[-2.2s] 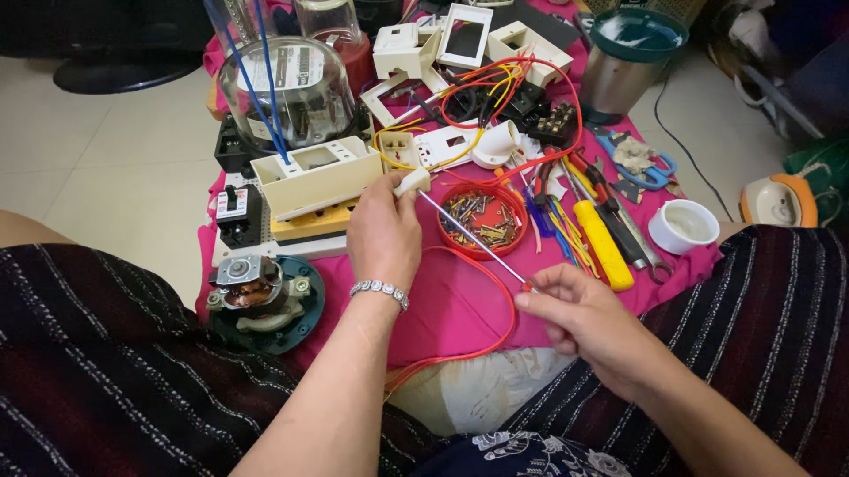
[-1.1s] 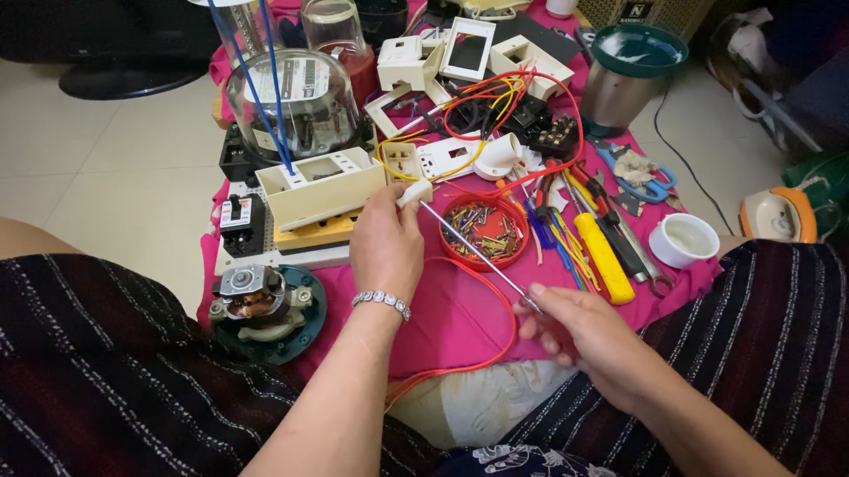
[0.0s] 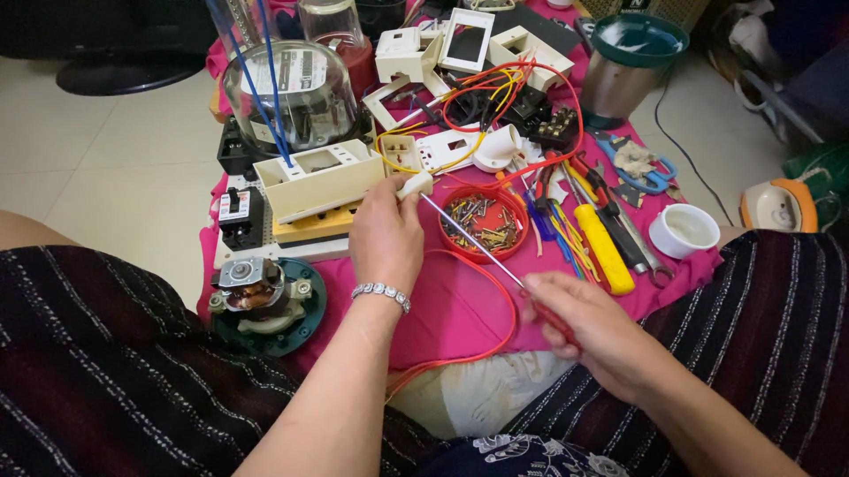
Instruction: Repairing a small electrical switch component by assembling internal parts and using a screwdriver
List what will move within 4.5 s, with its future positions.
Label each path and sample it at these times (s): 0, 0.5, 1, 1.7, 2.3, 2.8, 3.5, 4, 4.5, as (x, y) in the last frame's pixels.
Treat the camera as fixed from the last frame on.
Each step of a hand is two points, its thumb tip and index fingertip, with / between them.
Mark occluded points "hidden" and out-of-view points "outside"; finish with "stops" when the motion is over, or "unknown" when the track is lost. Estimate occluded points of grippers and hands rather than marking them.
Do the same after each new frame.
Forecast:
right hand: (532, 279)/(519, 301) (532, 283)/(515, 290) (530, 294)/(526, 287) (537, 280)/(518, 277) (524, 293)/(508, 265) (547, 282)/(539, 299) (530, 297)/(507, 266) (549, 274)/(537, 294) (541, 283)/(510, 277)

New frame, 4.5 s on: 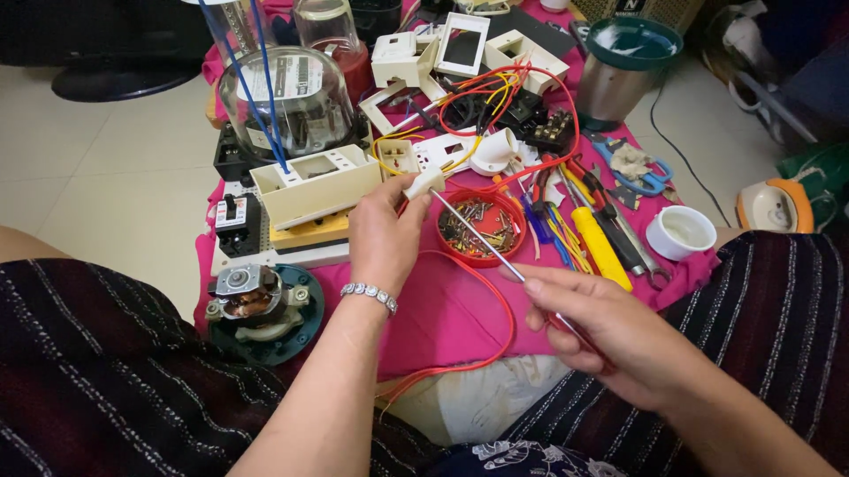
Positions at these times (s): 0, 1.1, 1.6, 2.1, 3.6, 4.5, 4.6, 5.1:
white electrical plug: (424, 184) (424, 182) (425, 181) (403, 161) (435, 196) (379, 252) (373, 258) (344, 288)
red power cord: (509, 333) (511, 330) (511, 334) (507, 323) (489, 201) (487, 341) (486, 342) (495, 349)
red-handled screwdriver: (515, 272) (513, 273) (513, 272) (587, 204) (537, 245) stops
left hand: (422, 201)/(413, 181) (423, 197)/(416, 184) (424, 198)/(418, 181) (418, 176)/(397, 144) (419, 190)/(435, 171) (373, 222)/(392, 223) (375, 237)/(387, 242) (454, 178)/(459, 195)
right hand: (536, 285)/(506, 280) (535, 279)/(488, 269) (534, 290)/(482, 267) (584, 219)/(571, 222) (541, 172)/(528, 142) (479, 259)/(459, 246) (472, 257)/(456, 243) (452, 295)/(441, 282)

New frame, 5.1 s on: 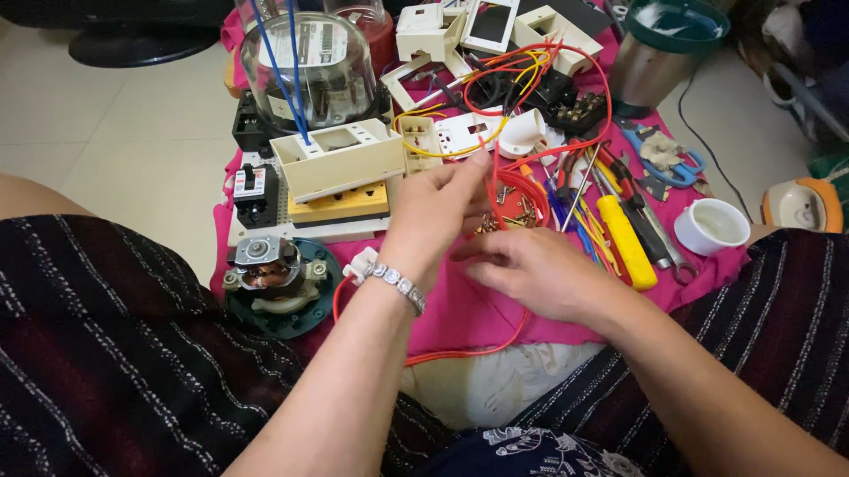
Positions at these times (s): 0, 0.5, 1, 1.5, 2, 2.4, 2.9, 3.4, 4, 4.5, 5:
red power cord: (515, 337) (519, 340) (504, 306) (494, 301) (488, 304) (488, 311) (481, 316) (474, 313) (473, 312) (459, 316) (454, 316)
red-handled screwdriver: (566, 223) (566, 223) (566, 223) (566, 223) (566, 223) (566, 223) (566, 223) (545, 257) (581, 204) (590, 251) (591, 249)
black switch block with metal terminals: (581, 113) (581, 113) (581, 113) (582, 107) (574, 91) (524, 130) (456, 173) (442, 167) (443, 168) (454, 162) (449, 161)
left hand: (482, 158)/(484, 177) (471, 156)/(473, 150) (480, 171)/(474, 167) (454, 176)/(456, 164) (446, 167)/(450, 157) (447, 150)/(455, 157) (459, 160)/(448, 156) (445, 159)/(432, 150) (443, 157)/(428, 143) (463, 190)/(441, 162) (459, 189)/(439, 161)
right hand: (472, 279)/(460, 266) (468, 295)/(468, 297) (576, 138)/(583, 124) (575, 124)/(588, 109) (631, 98)/(611, 103) (589, 135)/(576, 142) (523, 222)/(527, 195) (527, 233)/(559, 200) (594, 217)/(573, 192) (591, 278)/(570, 254) (594, 277)/(573, 256)

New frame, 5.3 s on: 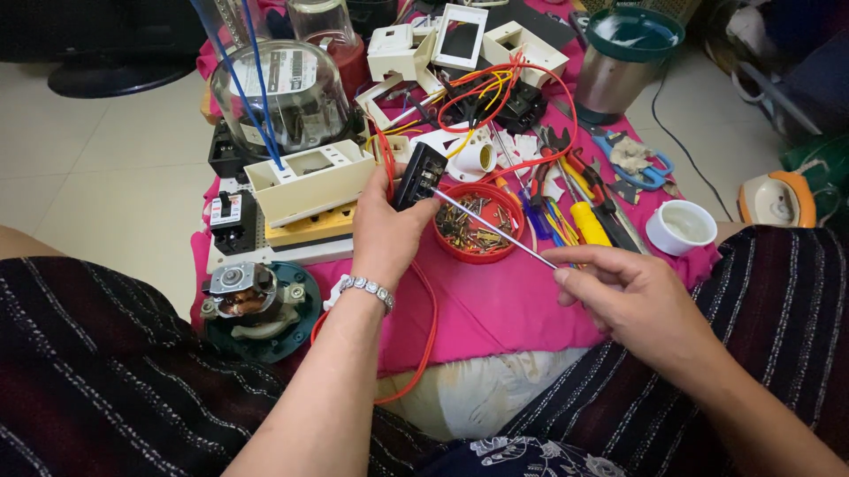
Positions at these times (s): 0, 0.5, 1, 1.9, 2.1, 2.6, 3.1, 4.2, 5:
red-handled screwdriver: (541, 258) (539, 258) (538, 261) (541, 259) (536, 258) (523, 263) (523, 260) (525, 247) (525, 249)
black switch block with metal terminals: (419, 178) (419, 178) (419, 177) (418, 175) (422, 175) (425, 181) (427, 181) (427, 172) (436, 174)
left hand: (430, 206)/(415, 175) (430, 205)/(413, 175) (427, 207)/(414, 177) (432, 203)/(413, 180) (428, 207)/(417, 179) (434, 211)/(423, 182) (434, 214)/(424, 184) (450, 201)/(429, 168) (450, 206)/(438, 173)
right hand: (566, 279)/(546, 261) (564, 280)/(543, 259) (565, 277)/(544, 270) (557, 284)/(547, 269) (546, 279)/(541, 279) (528, 269)/(507, 273) (522, 274)/(516, 262) (531, 251)/(517, 243) (532, 252)/(519, 248)

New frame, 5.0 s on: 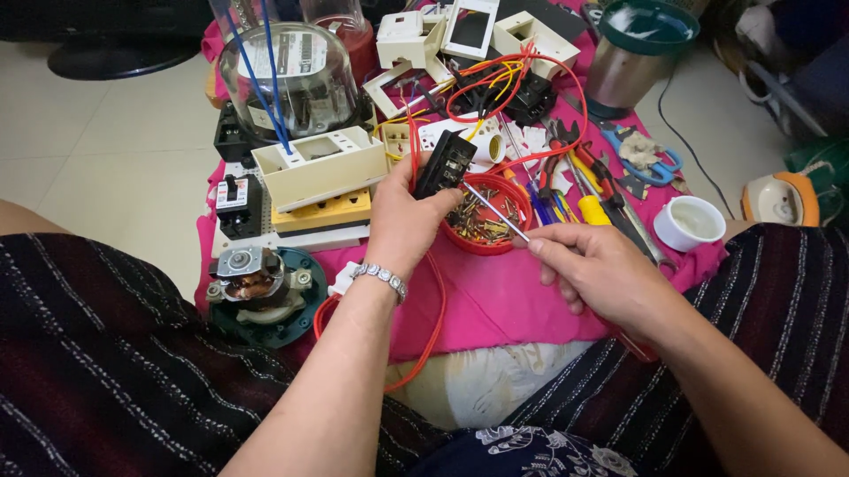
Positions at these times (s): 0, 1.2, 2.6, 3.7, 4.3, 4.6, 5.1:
red power cord: (442, 317) (436, 312) (440, 310) (476, 321) (476, 316) (484, 316) (494, 321)
red-handled screwdriver: (533, 244) (526, 246) (522, 235) (567, 223) (544, 175) stops
black switch block with metal terminals: (446, 166) (450, 170) (440, 167) (446, 194) (483, 183) (502, 169) (521, 171)
left hand: (459, 199)/(447, 165) (460, 203)/(454, 167) (453, 196)/(440, 170) (468, 184)/(446, 176) (409, 149)/(416, 142) (427, 158)/(423, 147) (455, 162)/(454, 168)
right hand: (542, 246)/(528, 242) (530, 245)/(512, 275) (529, 235)/(517, 241) (565, 181)/(566, 160) (505, 193)/(503, 187) (522, 181)/(516, 182) (525, 197)/(492, 181)

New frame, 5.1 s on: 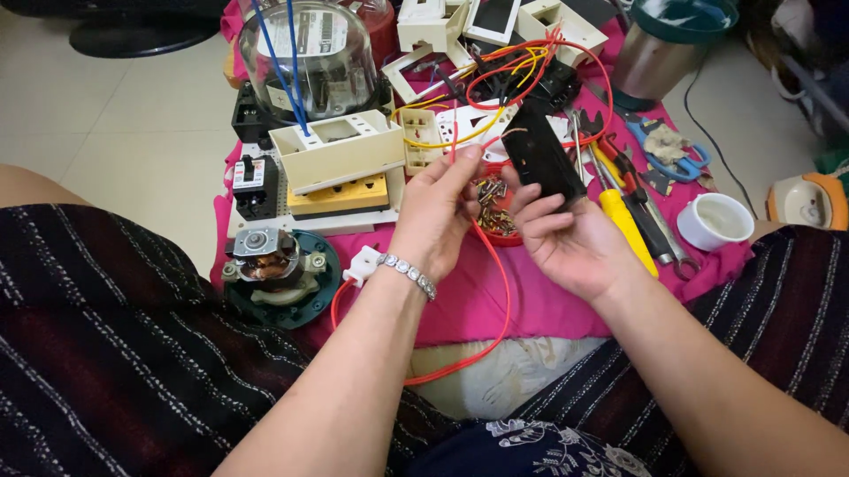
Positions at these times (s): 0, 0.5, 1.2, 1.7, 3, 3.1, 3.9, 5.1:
black switch block with metal terminals: (544, 159) (547, 158) (535, 168) (524, 172) (507, 192) (506, 192) (491, 187) (489, 191)
left hand: (476, 147)/(474, 154) (496, 150)/(490, 157) (499, 157)/(494, 163) (502, 159)/(497, 159) (502, 169)/(488, 182) (502, 168)/(488, 181) (490, 162)/(477, 172) (490, 175)/(477, 183)
right hand: (547, 185)/(513, 168) (552, 183)/(538, 175) (544, 188)/(529, 190) (533, 186)/(518, 189) (514, 168)/(511, 148) (514, 169)/(514, 151) (521, 167)/(515, 161) (514, 164)/(514, 164)

